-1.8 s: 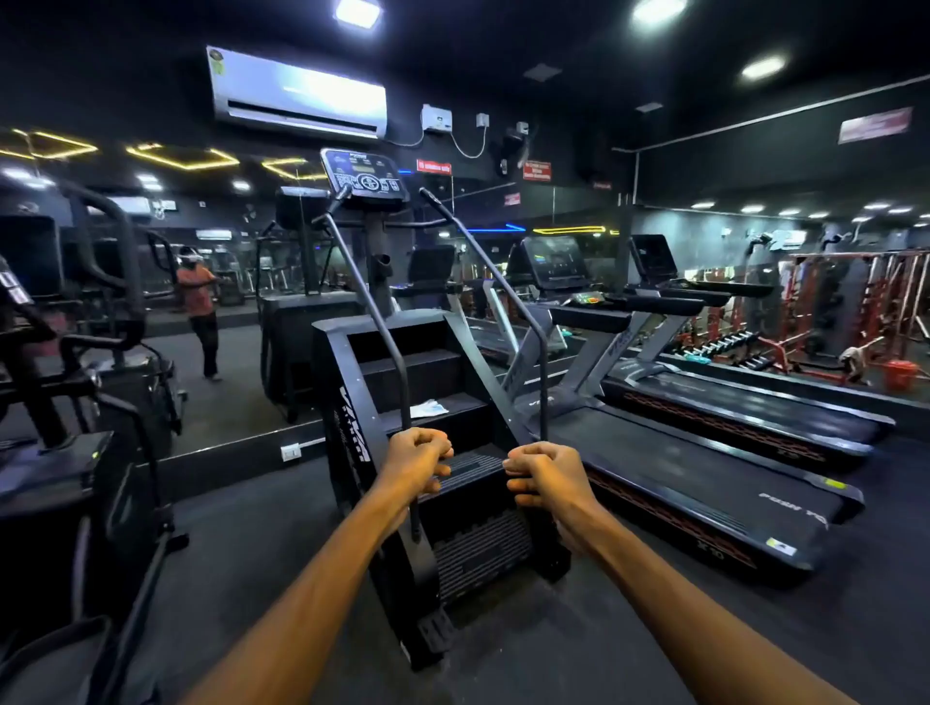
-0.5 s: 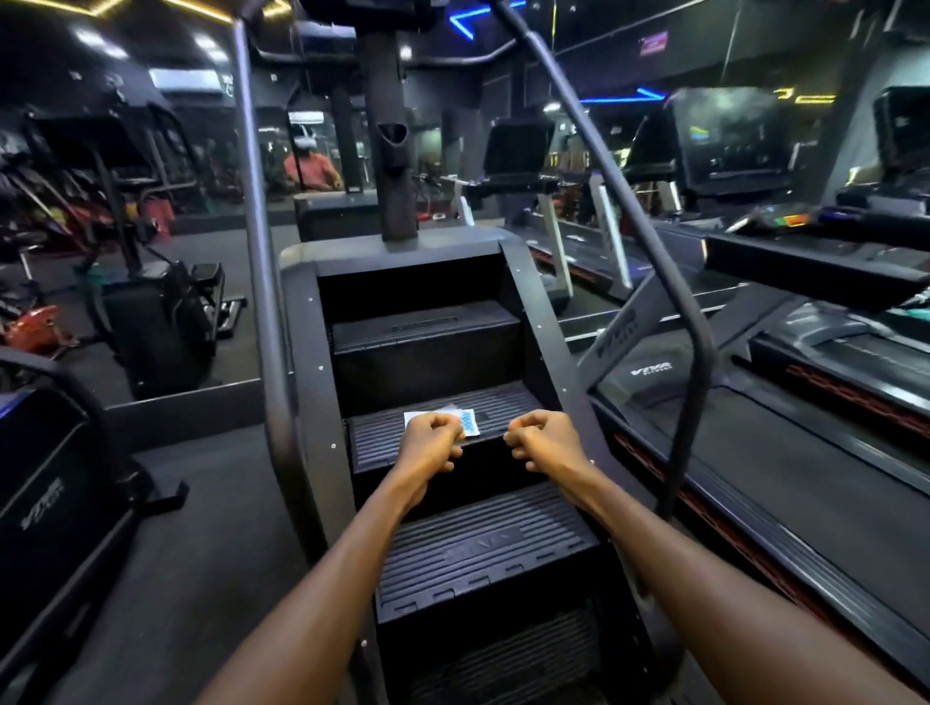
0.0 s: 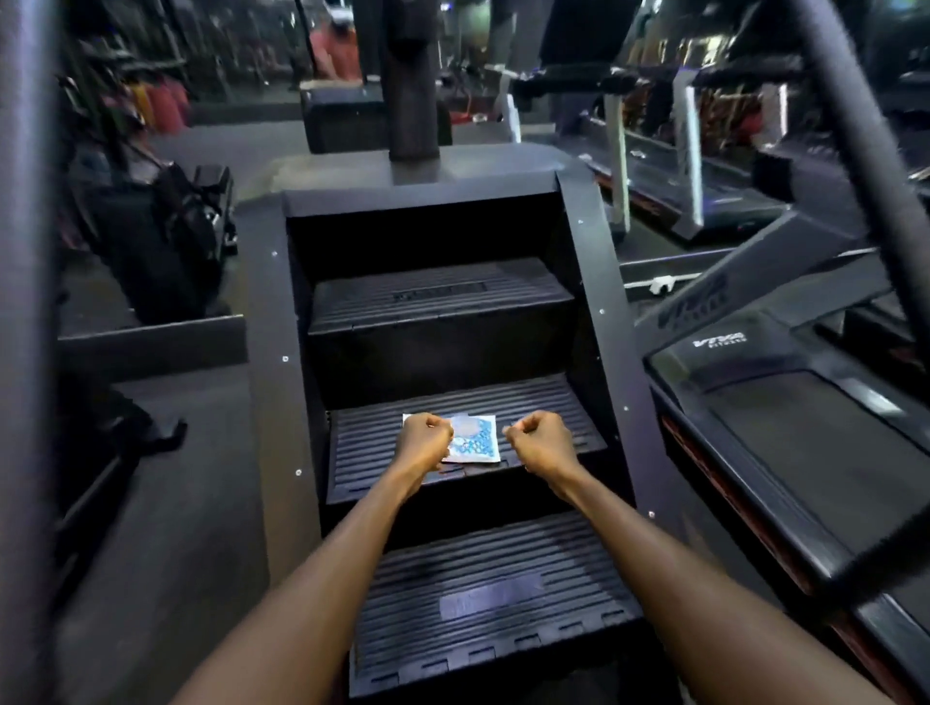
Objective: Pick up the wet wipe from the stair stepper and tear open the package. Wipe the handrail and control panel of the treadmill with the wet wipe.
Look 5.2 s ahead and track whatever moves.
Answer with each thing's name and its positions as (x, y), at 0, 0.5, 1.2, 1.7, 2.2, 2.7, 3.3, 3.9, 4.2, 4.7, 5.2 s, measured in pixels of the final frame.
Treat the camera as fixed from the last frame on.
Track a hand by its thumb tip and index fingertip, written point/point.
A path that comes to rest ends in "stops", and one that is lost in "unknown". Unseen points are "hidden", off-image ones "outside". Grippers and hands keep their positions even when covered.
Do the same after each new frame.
blue and white wet wipe packet: (462, 440) (457, 438) (455, 439) (442, 434) (442, 434) (442, 434) (442, 434) hidden hidden hidden hidden
white wet wipe: hidden hidden (489, 401) (545, 435) (735, 592) outside outside outside outside outside outside
left hand: (443, 429)/(454, 433) (451, 431)/(452, 430) (463, 432)/(446, 421) (530, 426)/(536, 431) (726, 600)/(733, 602) outside outside outside outside outside outside
right hand: (506, 429)/(511, 441) (478, 427)/(475, 415) (500, 403)/(503, 401) (558, 416)/(556, 424) (748, 624)/(738, 608) outside outside outside outside outside outside

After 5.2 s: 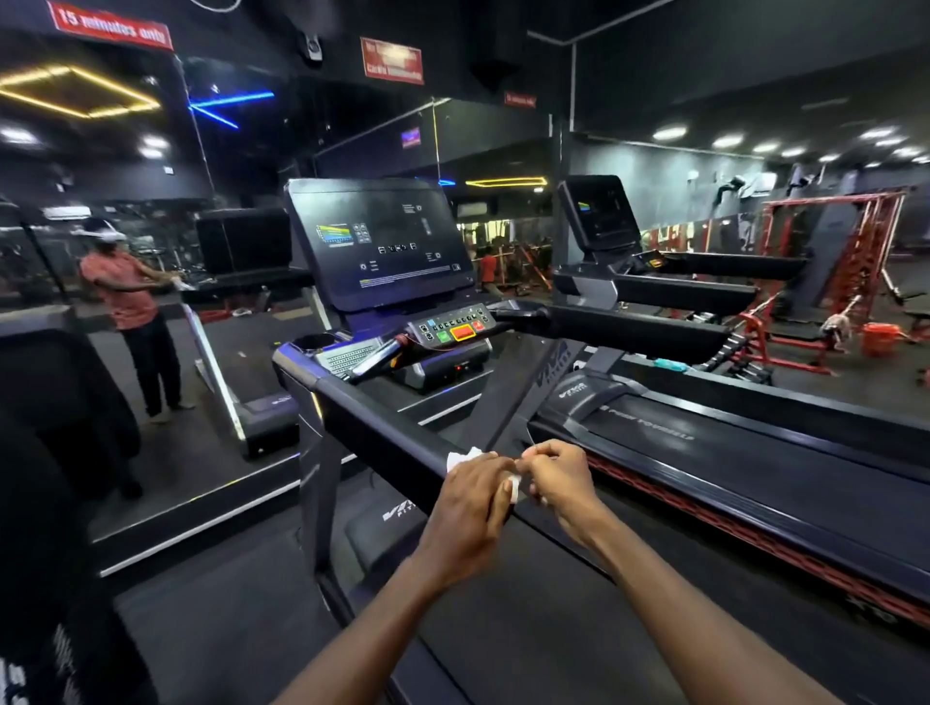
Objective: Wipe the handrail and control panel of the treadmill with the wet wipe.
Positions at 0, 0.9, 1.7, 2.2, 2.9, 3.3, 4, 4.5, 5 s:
white wet wipe: (466, 462) (434, 452) (407, 434) (384, 419) (366, 395) (344, 390) (350, 390) (320, 369) (320, 369)
left hand: (508, 481)/(515, 466) (476, 473)/(490, 456) (443, 448)/(458, 441) (412, 429)/(425, 425) (359, 391)/(374, 395) (363, 405)/(380, 401) (344, 399)/(356, 387) (308, 371)/(316, 364) (311, 371)/(328, 367)
right hand: (522, 467)/(519, 466) (500, 451)/(491, 452) (500, 455)/(497, 469) (444, 437)/(455, 436) (395, 406)/(406, 409) (389, 402)/(398, 405) (360, 391)/(373, 394) (346, 381)/(357, 385) (335, 375)/(347, 378)

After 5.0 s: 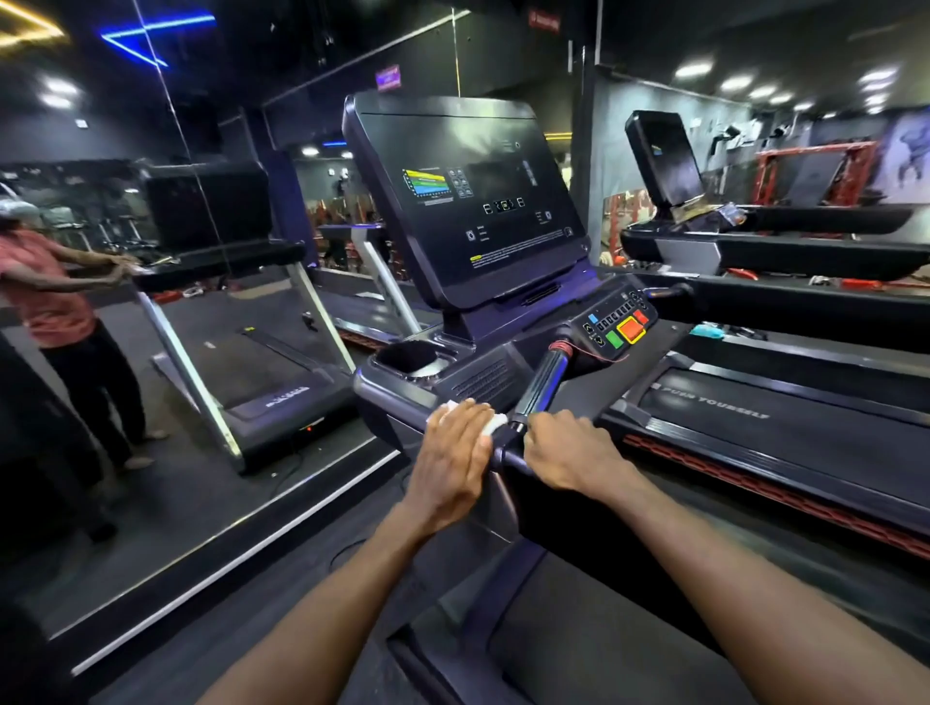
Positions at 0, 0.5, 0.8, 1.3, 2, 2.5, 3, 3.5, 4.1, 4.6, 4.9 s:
white wet wipe: (490, 422) (473, 422) (406, 403) (414, 388) (394, 375) (378, 350) (357, 398) (372, 394) (408, 417) (429, 422) (442, 430)
left hand: (485, 430)/(493, 413) (458, 419)/(479, 407) (454, 433)/(467, 408) (403, 395)/(424, 380) (390, 385)/(403, 370) (376, 351)/(388, 359) (364, 399)/(355, 396) (380, 403)/(369, 389) (418, 432)/(397, 418) (433, 425)/(413, 421) (452, 433)/(432, 425)
right hand: (530, 435)/(538, 433) (500, 415)/(509, 416) (484, 410)/(493, 414) (441, 402)/(467, 407) (419, 377)/(430, 374) (417, 374)/(431, 375) (415, 373)/(430, 374) (417, 375)/(428, 379) (428, 386)/(424, 396) (466, 412)/(462, 422) (493, 427)/(480, 424)

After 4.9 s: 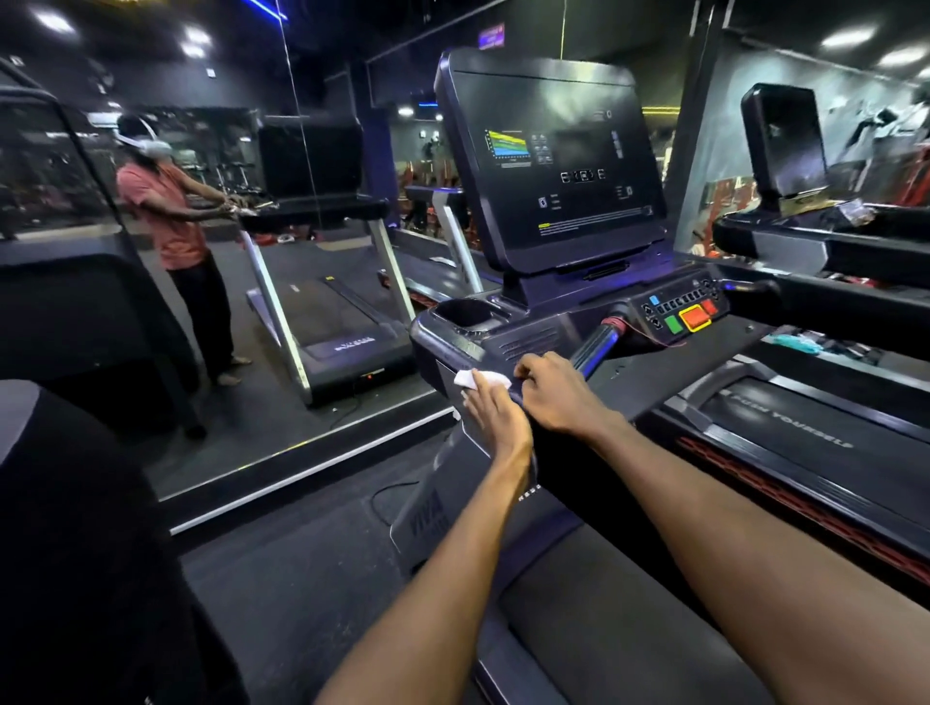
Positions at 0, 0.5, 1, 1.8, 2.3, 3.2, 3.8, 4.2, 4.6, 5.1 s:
white wet wipe: (481, 379) (472, 396) (487, 392) (527, 404) (552, 442) (626, 479) (642, 514) (698, 543) (746, 615) outside
left hand: (490, 382)/(473, 374) (480, 399)/(465, 397) (494, 397)/(465, 393) (534, 414)/(499, 398) (562, 456)/(527, 439) (639, 495)/(589, 470) (659, 530)/(610, 502) (721, 563)/(658, 528) (785, 637)/(708, 594) outside/(868, 630)
right hand: (529, 383)/(518, 380) (534, 385)/(522, 382) (540, 386)/(525, 383) (562, 386)/(539, 390) (596, 409)/(571, 416) (656, 439)/(623, 442) (707, 474)/(674, 472) (747, 504)/(711, 480) (879, 587)/(921, 639) outside

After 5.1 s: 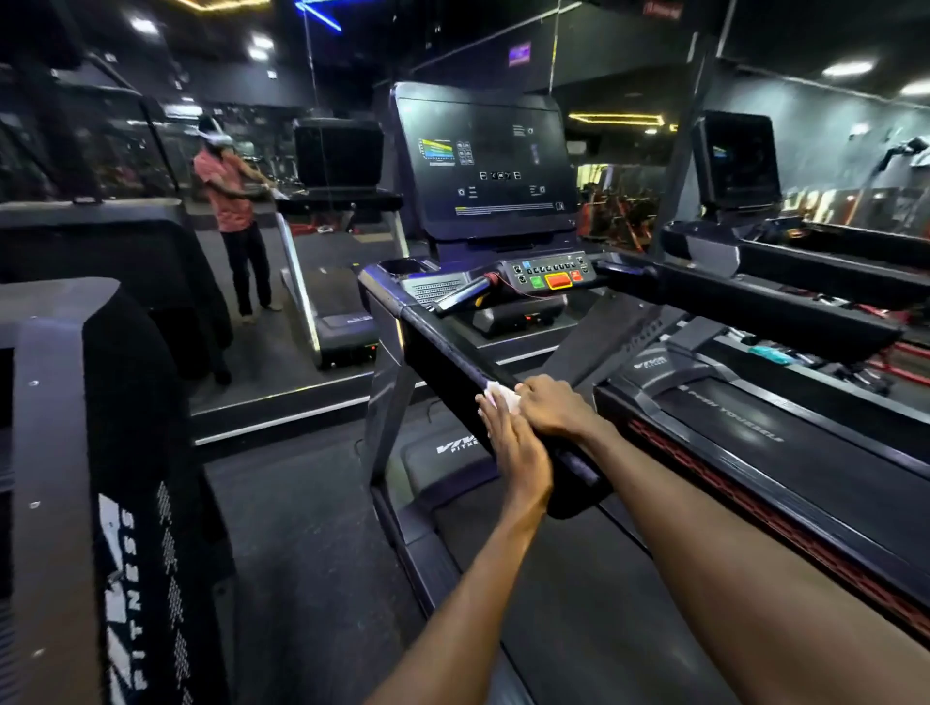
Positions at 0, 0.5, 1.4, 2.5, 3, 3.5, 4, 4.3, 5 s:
white wet wipe: (503, 395) (506, 427) (574, 491) (587, 503) (589, 469) (606, 497) (568, 518) (536, 507) (541, 512)
left hand: (507, 407)/(487, 386) (519, 434)/(497, 412) (596, 509)/(560, 474) (526, 447)/(550, 435) (512, 441)/(532, 437) (501, 438)/(523, 438) (487, 450)/(501, 432) (477, 457)/(484, 449) (474, 468)/(530, 475)
right hand: (518, 385)/(522, 407) (539, 403)/(537, 419) (582, 428)/(561, 433) (578, 501)/(594, 508) (610, 447)/(608, 463) (620, 494)/(591, 495) (641, 483)/(609, 470) (621, 513)/(563, 473) (639, 486)/(597, 502)

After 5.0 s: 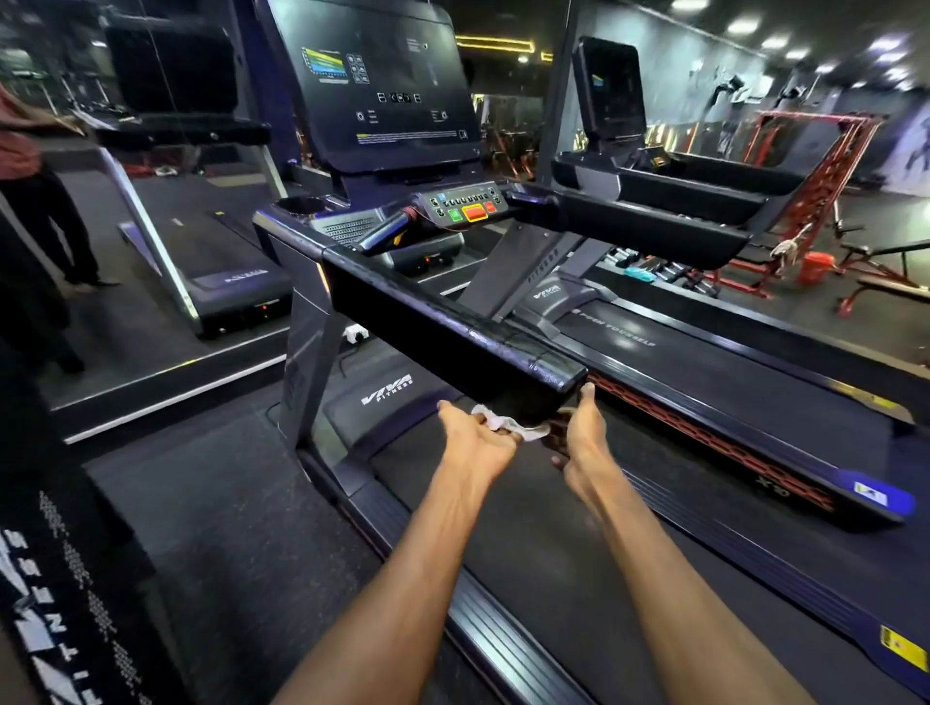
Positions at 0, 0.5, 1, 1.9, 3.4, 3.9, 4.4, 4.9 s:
white wet wipe: (509, 424) (504, 420) (470, 400) (409, 358) (361, 332) (334, 306) (423, 263) (526, 336)
left hand: (440, 398)/(494, 394) (472, 388)/(500, 369) (427, 361)/(486, 366) (376, 333)/(430, 328) (322, 288)/(355, 294) (326, 303)/(342, 307) (416, 266)/(418, 278) (527, 319)/(519, 332)
right hand: (589, 387)/(551, 408) (503, 307)/(514, 333) (458, 300)/(474, 318) (406, 276)/(427, 288) (362, 266)/(390, 269) (372, 256)/(384, 274) (436, 255)/(439, 258) (537, 328)/(534, 317)

